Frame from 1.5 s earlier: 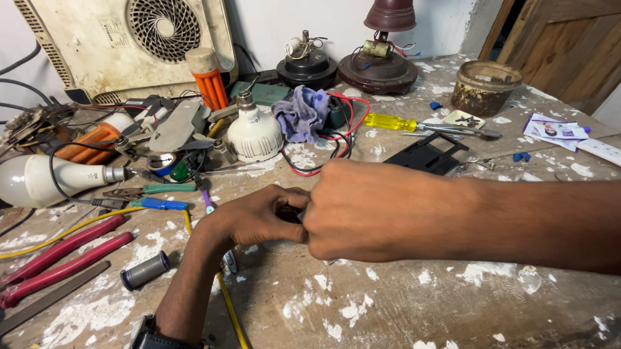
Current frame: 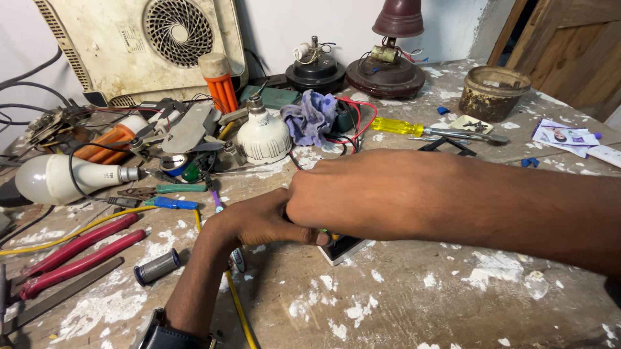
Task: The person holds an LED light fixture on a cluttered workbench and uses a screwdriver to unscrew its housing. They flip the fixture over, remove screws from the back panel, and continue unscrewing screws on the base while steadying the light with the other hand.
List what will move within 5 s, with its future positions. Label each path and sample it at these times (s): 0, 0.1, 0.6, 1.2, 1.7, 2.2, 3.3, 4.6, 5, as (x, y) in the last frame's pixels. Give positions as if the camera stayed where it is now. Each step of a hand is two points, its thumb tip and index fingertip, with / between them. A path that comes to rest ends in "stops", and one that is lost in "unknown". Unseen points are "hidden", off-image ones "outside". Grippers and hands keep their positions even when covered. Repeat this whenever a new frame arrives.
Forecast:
small orange screwdriver: (330, 234) (334, 233) (351, 205) (373, 170) (379, 162) (398, 173) (382, 188) (352, 187) (350, 198)
black LED light fixture: (383, 206) (385, 203) (397, 198) (387, 196) (395, 184) (395, 188) (400, 186) stops
left hand: (322, 244)/(326, 216) (323, 245)/(326, 224) (327, 244)/(339, 222) (335, 258)/(330, 210) (340, 244)/(337, 192) (339, 247)/(339, 190) (340, 251)/(340, 193) (337, 249)/(334, 214) (338, 250)/(335, 213)
right hand: (334, 230)/(340, 222) (336, 228)/(336, 220) (374, 227)/(380, 217) (365, 193)/(353, 181) (379, 173)/(365, 164) (382, 176)/(375, 161) (383, 189)/(374, 199) (354, 207)/(349, 206) (348, 222)/(350, 208)

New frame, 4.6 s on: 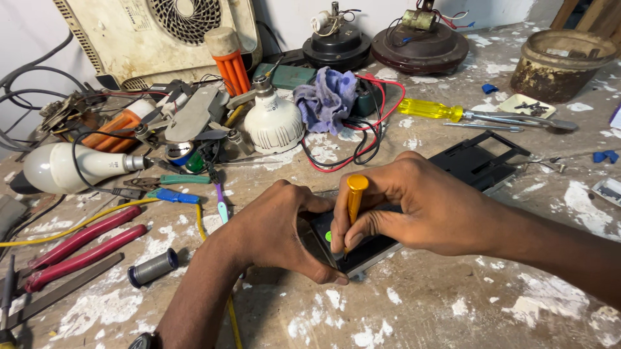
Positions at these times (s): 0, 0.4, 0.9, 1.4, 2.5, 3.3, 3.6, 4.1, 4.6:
small orange screwdriver: (353, 207) (349, 222) (358, 218) (358, 213) (348, 226) (350, 236) (354, 238) (352, 238) (356, 231)
left hand: (332, 283)/(334, 231) (333, 284)/(336, 231) (333, 268)/(344, 223) (329, 250)/(344, 226) (329, 261)/(344, 231) (334, 261)/(349, 229) (331, 261)/(333, 239) (328, 260)/(343, 233) (330, 258)/(346, 224)
right hand: (355, 233)/(347, 233) (344, 256)/(348, 235) (350, 251)/(346, 241) (354, 245)/(333, 212) (351, 240)/(319, 218) (351, 260)/(326, 187) (367, 248)/(311, 225) (359, 242)/(325, 206) (355, 243)/(335, 197)

